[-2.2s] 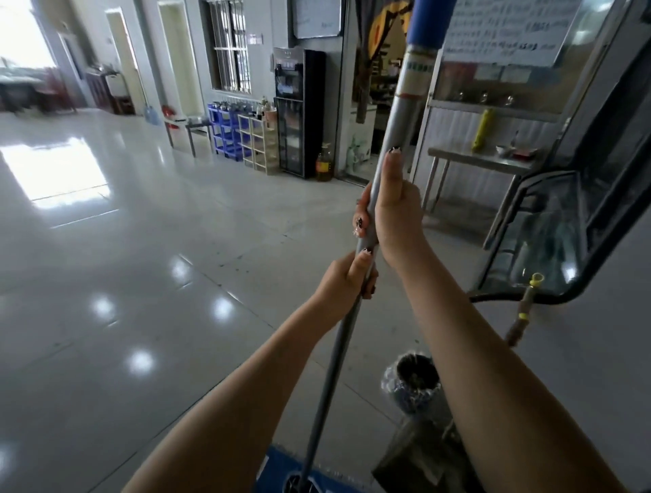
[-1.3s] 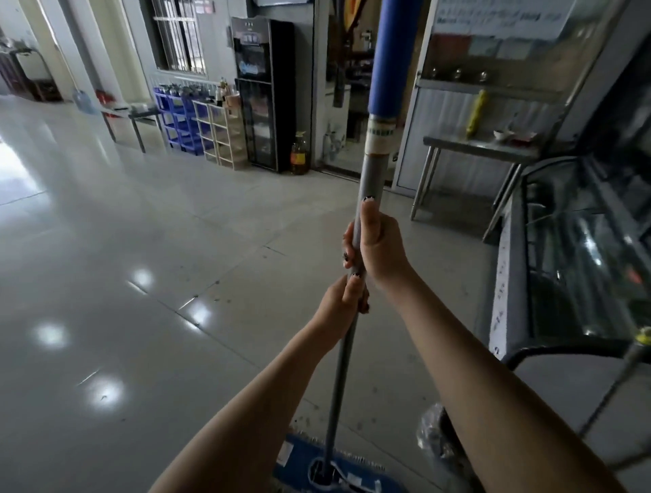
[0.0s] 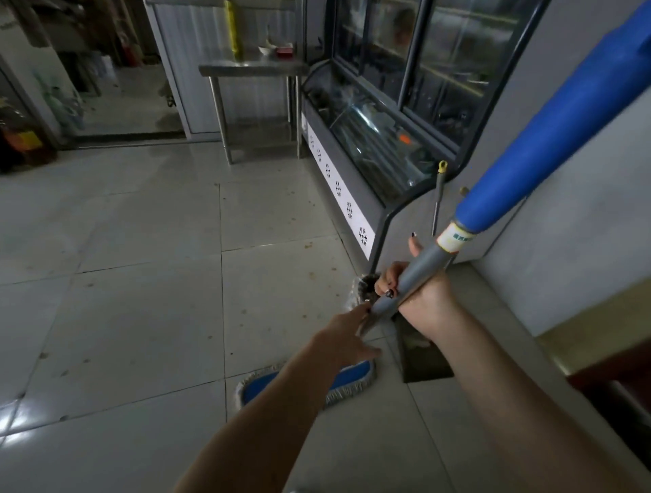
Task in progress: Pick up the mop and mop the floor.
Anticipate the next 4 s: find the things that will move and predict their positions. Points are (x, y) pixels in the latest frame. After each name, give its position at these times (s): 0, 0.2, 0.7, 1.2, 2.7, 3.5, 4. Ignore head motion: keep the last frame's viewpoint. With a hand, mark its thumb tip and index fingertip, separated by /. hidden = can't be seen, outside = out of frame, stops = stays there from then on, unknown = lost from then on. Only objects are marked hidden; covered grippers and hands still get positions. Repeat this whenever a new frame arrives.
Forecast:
blue flat mop with grey handle: (378, 311) (420, 356) (462, 472) outside (349, 394) (363, 438) (369, 440)
left hand: (376, 304)/(352, 308) (411, 355)/(412, 352) (445, 449)/(447, 452) (461, 492)/outside (342, 363)/(340, 371) (361, 406)/(351, 406) (364, 404)/(355, 409)
right hand: (404, 239)/(401, 284) (430, 288)/(445, 337) (479, 471)/(476, 488) outside (351, 377)/(347, 406) (357, 432)/(365, 450) (362, 429)/(370, 454)

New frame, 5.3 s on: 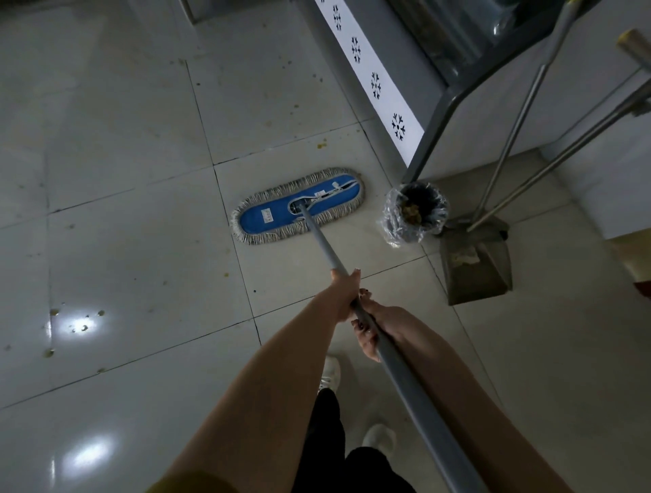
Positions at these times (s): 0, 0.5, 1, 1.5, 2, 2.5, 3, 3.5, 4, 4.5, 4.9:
blue flat mop with grey handle: (359, 311) (412, 356) (394, 297) (370, 224) (374, 137) (344, 77) (304, 38) (323, 72) (344, 91) (328, 72) (295, 33)
left hand: (358, 269)/(349, 273) (408, 314)/(394, 316) (389, 262)/(376, 266) (371, 198)/(356, 208) (369, 120)/(361, 135) (343, 65)/(336, 82) (306, 26)/(302, 44) (323, 64)/(317, 70) (347, 90)/(344, 91) (329, 67)/(323, 72) (298, 32)/(294, 34)
right hand: (356, 292)/(356, 325) (410, 351)/(421, 393) (391, 280)/(396, 311) (366, 201)/(367, 218) (367, 111)/(373, 115) (334, 53)/(340, 52) (293, 18)/(293, 11) (306, 60)/(314, 54) (333, 80)/(337, 82) (318, 46)/(320, 51) (284, 9)/(285, 9)

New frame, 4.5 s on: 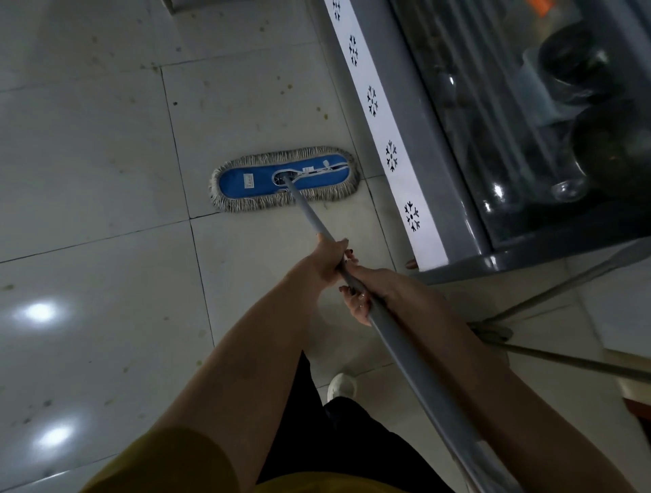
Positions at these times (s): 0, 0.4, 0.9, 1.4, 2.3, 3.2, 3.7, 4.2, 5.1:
blue flat mop with grey handle: (347, 275) (305, 186) (294, 179) (329, 271) (309, 173) outside outside outside outside
left hand: (347, 243)/(338, 237) (309, 164)/(303, 160) (299, 156)/(293, 154) (329, 240)/(312, 231) (313, 151)/(309, 161) outside/(268, 6) outside outside outside
right hand: (339, 259)/(343, 292) (294, 164)/(295, 184) (282, 153)/(281, 169) (322, 258)/(325, 287) (298, 151)/(304, 170) outside outside outside outside

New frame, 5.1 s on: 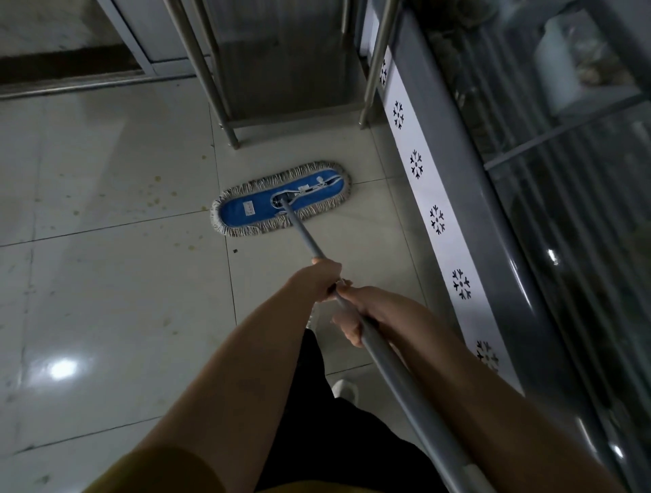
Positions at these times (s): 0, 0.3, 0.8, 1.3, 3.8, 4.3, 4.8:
blue flat mop with grey handle: (343, 301) (335, 293) (290, 198) (272, 185) outside outside outside
left hand: (337, 267)/(332, 269) (331, 260)/(327, 262) (290, 172)/(287, 182) (273, 163)/(271, 170) outside outside (123, 435)/(99, 449)
right hand: (331, 288)/(338, 317) (322, 282)/(331, 312) (276, 179)/(278, 194) (253, 174)/(258, 187) outside outside outside

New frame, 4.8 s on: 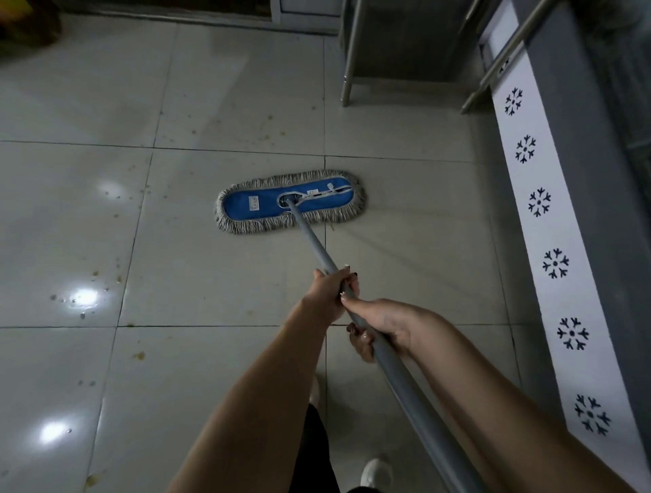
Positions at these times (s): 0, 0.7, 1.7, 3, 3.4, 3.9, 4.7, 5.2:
blue flat mop with grey handle: (352, 308) (345, 318) (344, 282) (290, 41) outside outside (209, 52) (159, 16)
left hand: (349, 272)/(335, 275) (343, 277)/(345, 284) (340, 248)/(341, 262) (296, 48)/(293, 48) outside outside (226, 52)/(220, 51) (183, 24)/(176, 22)
right hand: (336, 297)/(354, 327) (346, 312)/(350, 349) (346, 271)/(351, 308) (286, 8)/(286, 21) outside outside (192, 18)/(193, 33) outside

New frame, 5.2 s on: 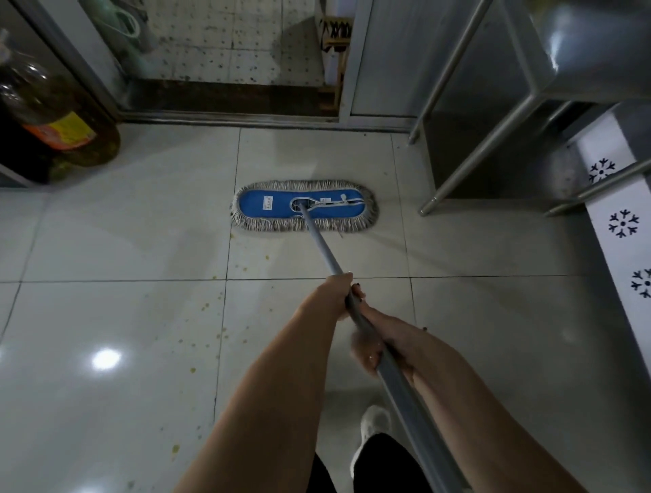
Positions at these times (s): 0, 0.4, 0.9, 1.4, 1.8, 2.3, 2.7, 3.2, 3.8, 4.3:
blue flat mop with grey handle: (355, 310) (275, 255) (254, 296) outside outside outside outside outside outside outside
left hand: (355, 276)/(355, 287) (289, 229)/(286, 239) (274, 263)/(269, 273) (248, 422)/(243, 441) outside outside (112, 437)/(99, 462) (59, 407)/(38, 432) outside outside
right hand: (353, 297)/(357, 337) (263, 238)/(257, 269) (243, 281)/(232, 310) outside outside outside outside outside outside outside

